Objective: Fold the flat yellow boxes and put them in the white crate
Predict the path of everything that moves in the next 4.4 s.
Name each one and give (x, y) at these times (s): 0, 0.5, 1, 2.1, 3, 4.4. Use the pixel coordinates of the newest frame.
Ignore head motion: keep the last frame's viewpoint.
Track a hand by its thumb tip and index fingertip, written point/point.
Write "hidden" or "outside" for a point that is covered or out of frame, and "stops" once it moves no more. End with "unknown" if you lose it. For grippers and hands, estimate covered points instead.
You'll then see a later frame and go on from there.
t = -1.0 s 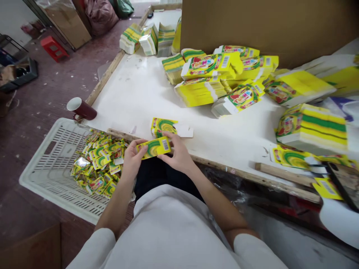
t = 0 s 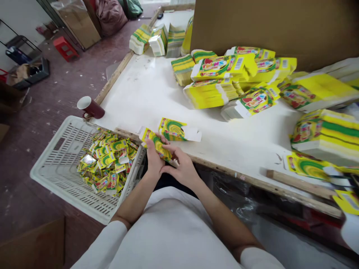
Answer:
yellow printed carton: (157, 144) (173, 142) (170, 146) (179, 152) (181, 147) (175, 146)
left hand: (143, 137)/(162, 136) (167, 141)/(166, 136) (157, 146)/(159, 138) (180, 163)/(174, 140) (178, 161)/(174, 141) (168, 147)/(164, 140)
right hand: (159, 165)/(162, 147) (177, 149)/(176, 143) (186, 147)/(179, 144) (187, 150)/(178, 149) (186, 148)/(185, 132) (181, 152)/(186, 130)

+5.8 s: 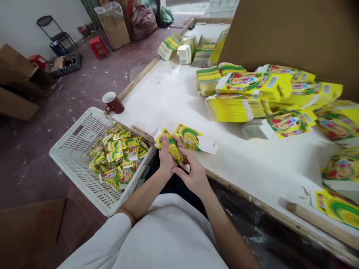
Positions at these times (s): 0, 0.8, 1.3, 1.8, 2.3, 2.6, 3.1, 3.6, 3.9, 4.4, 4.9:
yellow printed carton: (171, 146) (190, 144) (195, 146) (195, 156) (195, 161) (195, 162) (190, 158) (190, 149) (188, 151) (139, 139) hidden
left hand: (161, 131)/(176, 141) (180, 139)/(185, 136) (198, 160)/(189, 135) (198, 170)/(193, 145) (191, 169)/(194, 156) (192, 171)/(195, 155) (191, 167)/(200, 151) (187, 152)/(180, 141) (183, 148)/(178, 139) (133, 137)/(129, 133) (135, 158)/(136, 148)
right hand: (172, 167)/(176, 148) (201, 155)/(196, 150) (209, 159)/(205, 151) (207, 150)/(210, 161) (198, 154)/(192, 146) (208, 153)/(188, 145) (188, 165)/(193, 144) (198, 158)/(195, 144) (197, 164)/(192, 155) (198, 149)/(203, 135) (194, 146)/(193, 136)

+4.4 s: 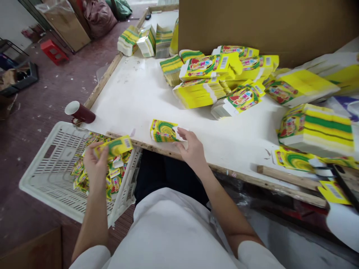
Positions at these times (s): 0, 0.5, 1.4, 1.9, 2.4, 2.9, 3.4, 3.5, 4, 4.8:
yellow printed carton: (165, 131) (163, 132) (164, 136) (150, 149) (142, 149) (163, 145) (162, 147) (164, 159) (166, 143) (170, 153)
left hand: (107, 147)/(103, 143) (121, 165)/(119, 155) (100, 163)/(95, 162) (156, 148)/(162, 134) (134, 140)/(147, 142) (158, 143)/(158, 140) (153, 147)/(154, 136) (155, 159)/(154, 130) (173, 155)/(158, 131) (170, 162)/(165, 148)
right hand: (174, 142)/(175, 128) (172, 139)/(169, 130) (176, 145)/(173, 134) (165, 155)/(161, 143) (153, 164)/(150, 151) (171, 149)/(167, 145) (181, 146)/(172, 143) (181, 149)/(170, 149) (176, 153)/(175, 146) (171, 150)/(167, 142)

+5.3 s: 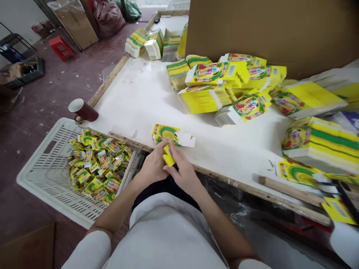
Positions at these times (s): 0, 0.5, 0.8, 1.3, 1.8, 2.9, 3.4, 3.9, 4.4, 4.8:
yellow printed carton: (169, 155) (169, 151) (162, 151) (161, 150) (159, 149) hidden hidden hidden hidden hidden
yellow printed carton: (166, 134) (166, 134) (166, 134) (166, 134) (166, 134) (161, 136) (146, 147) (162, 149) (162, 150) (168, 152)
left hand: (168, 165)/(171, 144) (156, 150)/(143, 142) (159, 153)/(149, 145) (155, 148)/(146, 140) (153, 148)/(146, 141) (146, 148)/(141, 134) (134, 137)/(149, 141) (157, 145)/(159, 144) (173, 164)/(167, 141) (174, 165)/(164, 141)
right hand: (165, 162)/(166, 142) (183, 150)/(186, 135) (177, 154)/(176, 139) (173, 157)/(166, 153) (171, 157)/(161, 151) (168, 149)/(168, 136) (150, 167)/(150, 150) (171, 151)/(169, 154) (174, 157)/(163, 155) (176, 149)/(176, 142)

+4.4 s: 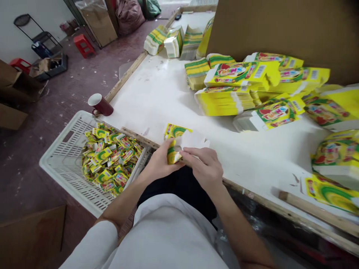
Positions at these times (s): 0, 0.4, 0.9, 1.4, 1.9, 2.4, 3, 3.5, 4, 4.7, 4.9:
yellow printed carton: (177, 149) (183, 152) (188, 158) (181, 156) (178, 153) (176, 150) (105, 153) stops
yellow printed carton: (175, 132) (175, 132) (175, 132) (175, 132) (175, 132) (175, 132) (180, 132) (166, 146) (177, 158) (182, 157) (180, 153)
left hand: (185, 164)/(180, 140) (185, 166)/(178, 140) (182, 167)/(182, 151) (183, 164)/(184, 146) (171, 151)/(162, 140) (168, 148)/(165, 143) (139, 143)/(133, 135) (148, 137)/(168, 139) (160, 149)/(168, 133) (181, 168)/(178, 148) (179, 164)/(173, 146)
right hand: (187, 157)/(176, 154) (190, 150)/(190, 143) (191, 155)/(184, 149) (181, 161)/(182, 141) (185, 160)/(179, 149) (181, 154)/(183, 138) (185, 146)/(188, 134) (167, 164)/(170, 150) (193, 152)/(183, 151) (187, 146)/(182, 147) (196, 154)/(181, 151)

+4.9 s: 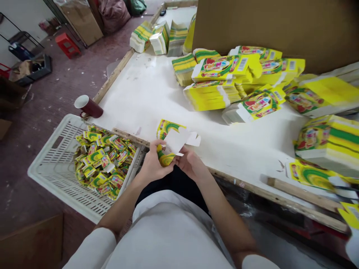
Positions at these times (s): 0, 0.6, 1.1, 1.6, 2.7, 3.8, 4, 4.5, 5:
yellow printed carton: (169, 151) (176, 156) (167, 147) (164, 149) hidden hidden hidden hidden hidden
yellow printed carton: (169, 129) (169, 129) (169, 129) (169, 129) (145, 146) (168, 151) (175, 154) (175, 151) (170, 159)
left hand: (172, 162)/(164, 145) (172, 167)/(174, 147) (163, 148)/(154, 140) (160, 147)/(153, 139) (140, 139)/(157, 139) (175, 160)/(162, 136) (178, 170)/(172, 141) (176, 163)/(169, 140) (172, 166)/(171, 141)
right hand: (187, 151)/(172, 149) (175, 158)/(171, 142) (179, 150)/(176, 137) (171, 158)/(168, 148) (155, 174)/(157, 153) (181, 156)/(186, 144) (181, 147)/(182, 142) (184, 156)/(175, 148) (172, 162)/(167, 144)

